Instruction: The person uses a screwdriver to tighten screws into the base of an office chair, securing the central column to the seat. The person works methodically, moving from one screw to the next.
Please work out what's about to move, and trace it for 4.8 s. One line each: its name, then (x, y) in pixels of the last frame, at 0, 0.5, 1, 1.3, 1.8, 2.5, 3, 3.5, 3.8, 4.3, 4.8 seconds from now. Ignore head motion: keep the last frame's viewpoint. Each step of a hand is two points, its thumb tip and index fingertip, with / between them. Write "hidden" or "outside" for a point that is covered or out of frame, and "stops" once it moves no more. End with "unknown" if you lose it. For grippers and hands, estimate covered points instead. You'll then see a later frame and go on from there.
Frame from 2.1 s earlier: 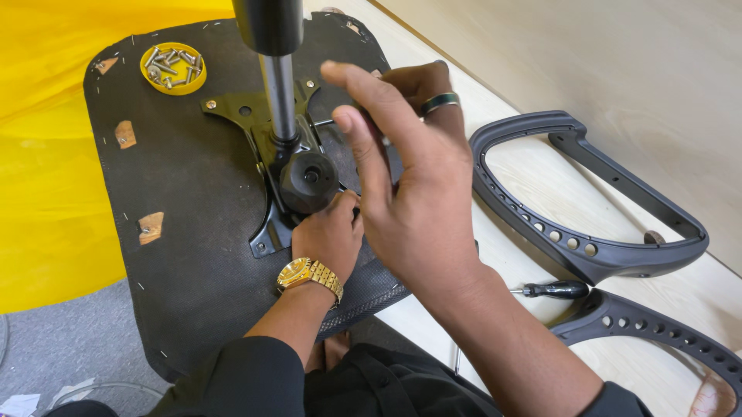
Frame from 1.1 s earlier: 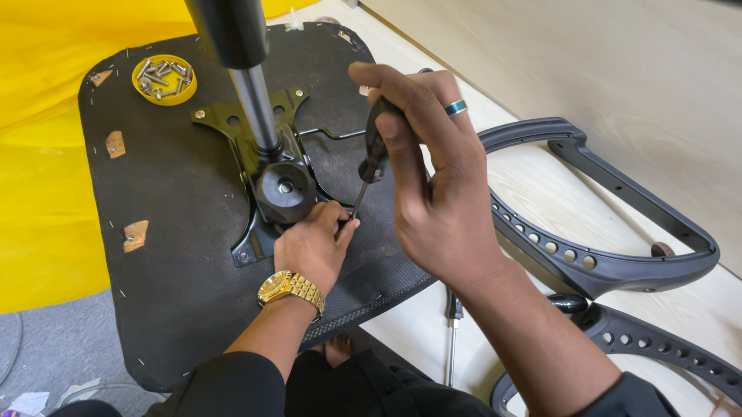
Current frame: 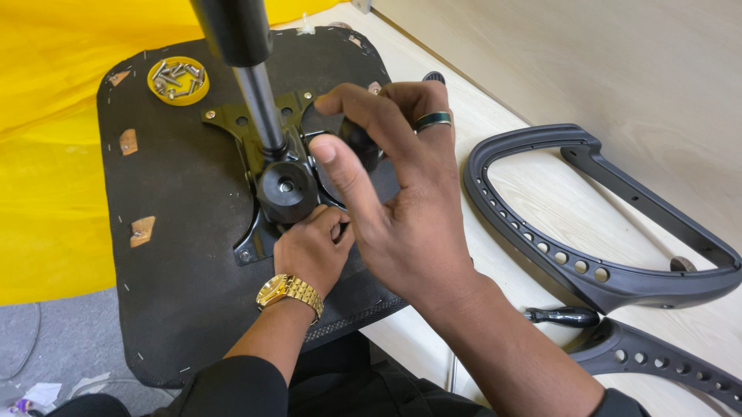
black-handled screwdriver: (362, 156) (369, 154) (371, 179) (381, 159) (375, 164) (372, 183) (375, 180) (374, 181) (380, 178) (364, 153) (376, 167)
right hand: (324, 134)/(326, 96) (330, 141)/(336, 101) (371, 141)/(358, 97) (350, 149)/(353, 116) (340, 156)/(342, 108) (381, 150)/(364, 92) (383, 137)/(361, 89) (382, 144)/(371, 99) (394, 143)/(381, 84) (342, 162)/(333, 113) (345, 167)/(346, 127)

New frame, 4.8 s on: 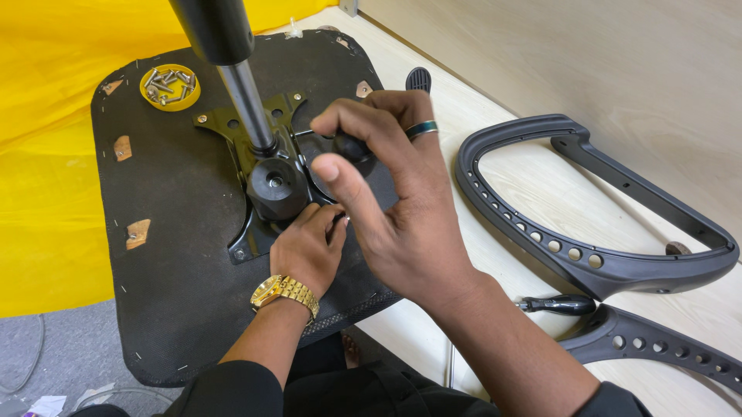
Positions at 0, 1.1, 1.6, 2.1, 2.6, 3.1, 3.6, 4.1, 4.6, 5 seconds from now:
black-handled screwdriver: (352, 156) (442, 160) (409, 237) (393, 247) stops
right hand: (321, 157)/(322, 119) (519, 67)/(504, 46) (420, 151)/(408, 156) (409, 172)/(398, 178) (406, 177)/(397, 184) stops

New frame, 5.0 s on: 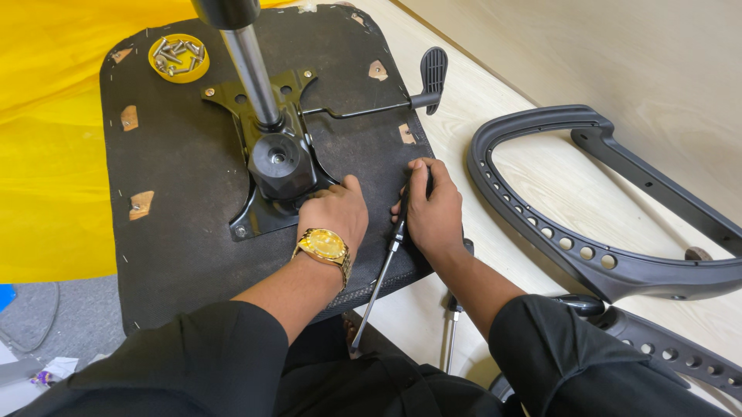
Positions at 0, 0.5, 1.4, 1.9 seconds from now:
left hand: (347, 207)/(340, 198) (345, 204)/(337, 200) (363, 202)/(340, 200) (357, 207)/(356, 196)

